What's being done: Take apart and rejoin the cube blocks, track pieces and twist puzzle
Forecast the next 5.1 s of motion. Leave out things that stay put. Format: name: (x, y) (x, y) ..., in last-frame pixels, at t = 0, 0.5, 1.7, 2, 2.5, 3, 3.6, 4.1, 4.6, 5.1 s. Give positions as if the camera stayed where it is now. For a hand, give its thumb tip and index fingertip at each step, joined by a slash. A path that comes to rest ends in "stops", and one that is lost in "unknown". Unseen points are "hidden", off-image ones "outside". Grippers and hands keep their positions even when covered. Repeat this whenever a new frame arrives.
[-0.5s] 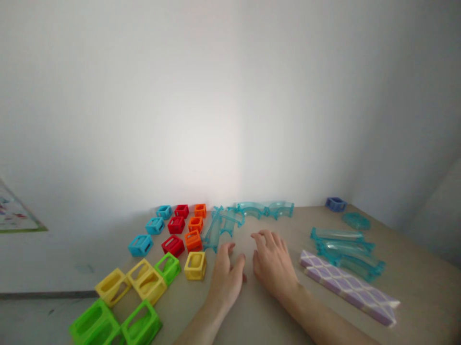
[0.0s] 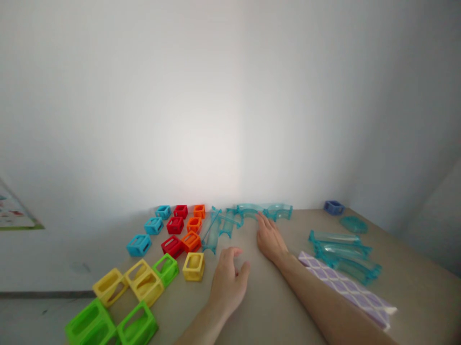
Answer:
curved teal track piece: (249, 208) (249, 208) (245, 242) (258, 213) (237, 210) stops
curved teal track piece: (249, 213) (249, 213) (234, 254) (229, 267) (240, 252) (233, 251) (234, 246) hidden hidden hidden
curved teal track piece: (279, 209) (279, 209) (279, 209) (279, 209) (279, 209) (279, 209) (287, 218) (235, 265) (254, 241) (244, 242)
curved teal track piece: (279, 214) (279, 214) (279, 214) (279, 214) (279, 214) (279, 214) (291, 223) (231, 275) (227, 251) (242, 261)
right hand: (264, 230)/(256, 215) (259, 219)/(260, 215) (242, 245)/(245, 245) (258, 219)/(253, 225) (242, 213)/(243, 212) (261, 212)/(261, 203) (272, 218)/(269, 212) (235, 296)/(233, 280) (253, 248)/(253, 247) (239, 256)/(233, 257)

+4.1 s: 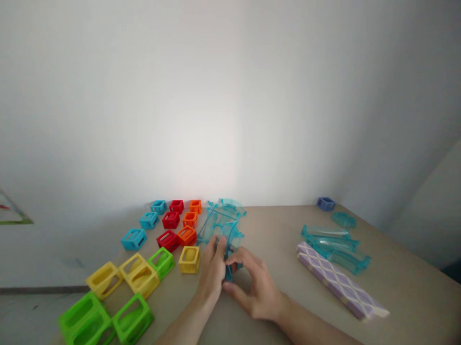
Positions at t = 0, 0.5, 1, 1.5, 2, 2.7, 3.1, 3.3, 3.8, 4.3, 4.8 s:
curved teal track piece: (231, 254) (249, 232) (240, 233) (234, 231) (235, 231) (243, 234) stops
curved teal track piece: (227, 264) (222, 241) (237, 251) (233, 252) (217, 237) (218, 236) (221, 237) (222, 233) stops
straight teal track piece: (327, 233) (327, 233) (327, 233) (327, 233) (327, 233) (327, 233) (327, 233) (327, 233) (333, 233) (316, 228) (310, 225)
straight teal track piece: (333, 241) (333, 241) (333, 241) (333, 241) (333, 241) (333, 241) (333, 241) (333, 241) (339, 242) (322, 237) (315, 230)
left hand: (225, 236)/(228, 247) (216, 237)/(222, 246) (236, 248)/(242, 260) (229, 242)/(234, 252) (218, 237)/(218, 233) (213, 242)/(216, 230) (221, 245)/(216, 228) (222, 248)/(217, 231) (230, 251)/(235, 249) (246, 263)/(251, 267) (247, 264)/(252, 268)
right hand: (230, 285)/(229, 270) (248, 240)/(248, 239) (235, 248)/(229, 250) (235, 252)/(224, 241) (233, 259)/(223, 245) (226, 265)/(217, 244) (233, 253)/(224, 242) (257, 239)/(253, 226) (302, 236)/(298, 230) (289, 233)/(281, 225) (290, 234)/(282, 233)

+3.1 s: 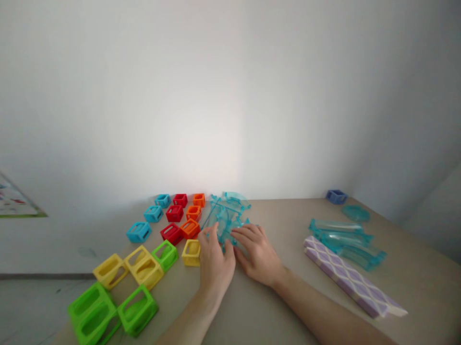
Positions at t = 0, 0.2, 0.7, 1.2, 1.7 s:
straight teal track piece: (336, 227) (336, 227) (344, 227) (326, 223) (319, 219)
straight teal track piece: (344, 237) (344, 237) (351, 237) (333, 231) (324, 224)
left hand: (224, 239)/(219, 222) (225, 242)/(220, 225) (233, 246)/(238, 243) (250, 258)/(255, 262) (251, 259)/(256, 262)
right hand: (236, 248)/(227, 236) (262, 234)/(257, 220) (310, 231)/(305, 224) (296, 227)/(287, 219) (296, 228)/(289, 227)

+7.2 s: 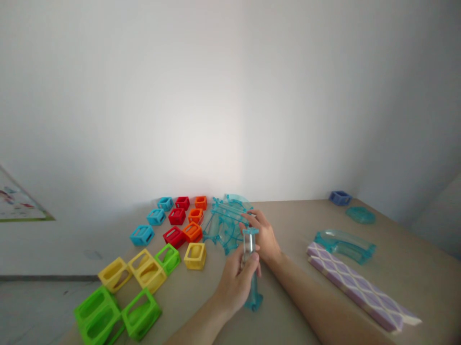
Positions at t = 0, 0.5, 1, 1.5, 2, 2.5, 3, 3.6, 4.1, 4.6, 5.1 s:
straight teal track piece: (251, 266) (224, 249) (208, 240) (229, 219) (230, 214) (235, 217) hidden hidden hidden hidden hidden
curved teal track piece: (346, 241) (346, 241) (346, 241) (346, 241) (346, 241) (346, 241) (346, 241) (357, 244) (308, 222) (299, 217) (252, 238)
curved teal track piece: (345, 248) (345, 248) (345, 248) (345, 248) (345, 248) (345, 248) (345, 248) (357, 254) (312, 229) (290, 228) (249, 249)
left hand: (256, 251)/(260, 250) (219, 234)/(222, 228) (207, 230)/(209, 225) (207, 234)/(205, 221) (209, 234)/(212, 225) (225, 239)/(226, 242) (228, 238)/(228, 239) (257, 263)/(257, 272) (258, 263)/(257, 275) (260, 265)/(260, 276) (249, 251)/(253, 248)
right hand: (242, 223)/(240, 216) (248, 223)/(246, 213) (230, 258)/(225, 245) (236, 255)/(223, 236) (231, 240)/(226, 229) (243, 223)/(242, 230) (239, 228)/(236, 231) (307, 231)/(314, 229) (290, 232)/(272, 224) (289, 226)/(283, 226) (260, 268)/(250, 261)

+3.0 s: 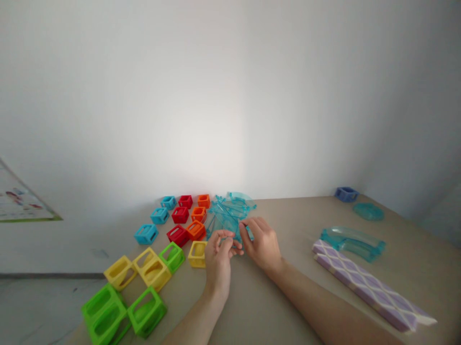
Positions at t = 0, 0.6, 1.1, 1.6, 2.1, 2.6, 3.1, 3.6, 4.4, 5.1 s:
curved teal track piece: (354, 238) (366, 242) (314, 220) (305, 214) (257, 235) (258, 237) (273, 203) (249, 211) hidden hidden
curved teal track piece: (353, 245) (366, 252) (318, 226) (295, 226) (254, 247) (246, 246) (256, 251) (259, 252) (254, 254) (246, 195)
left hand: (232, 236)/(231, 237) (262, 261)/(262, 271) (263, 261)/(262, 273) (265, 263)/(265, 274) (254, 249)/(257, 246) (250, 244)/(246, 255) (262, 261)/(257, 268) (265, 261)/(258, 270) (246, 243)/(251, 257) (240, 239)/(253, 253)
right hand: (243, 226)/(240, 229) (312, 228)/(320, 226) (295, 229)/(276, 222) (294, 224)/(287, 224) (266, 266)/(255, 259) (256, 247)/(256, 221) (274, 212)/(272, 207) (262, 216)/(254, 212) (255, 234)/(249, 220) (253, 197)/(251, 204)

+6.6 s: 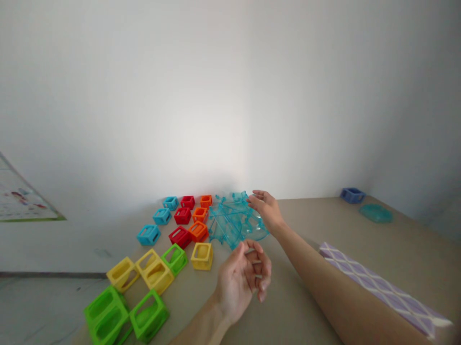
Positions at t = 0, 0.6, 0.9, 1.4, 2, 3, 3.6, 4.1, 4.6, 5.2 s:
purple and white twist puzzle: (380, 287) (380, 287) (380, 287) (380, 287) (380, 287) (380, 287) (380, 287) (380, 287) (431, 303) (262, 294)
round translucent teal piece: (376, 214) (376, 214) (376, 214) (376, 214) (339, 209) (275, 204) (311, 199) (332, 200) stops
curved teal track piece: (245, 202) (258, 214) stops
left hand: (241, 240)/(259, 252) (242, 241)/(258, 253) (244, 242)/(259, 254) (248, 246)/(261, 258) (257, 254)/(266, 264) (268, 258)/(275, 268) (269, 260)/(276, 269) (272, 268)/(277, 273) (288, 278)/(285, 281) (253, 245)/(261, 249)
right hand: (250, 195)/(252, 192) (256, 196)/(254, 195) (288, 207)/(284, 202) (351, 208)/(366, 193) (334, 211)/(336, 206) (286, 217)/(276, 202) (313, 204)/(312, 199) (321, 228)/(318, 210) (399, 279)/(406, 275) (266, 261)/(265, 246)

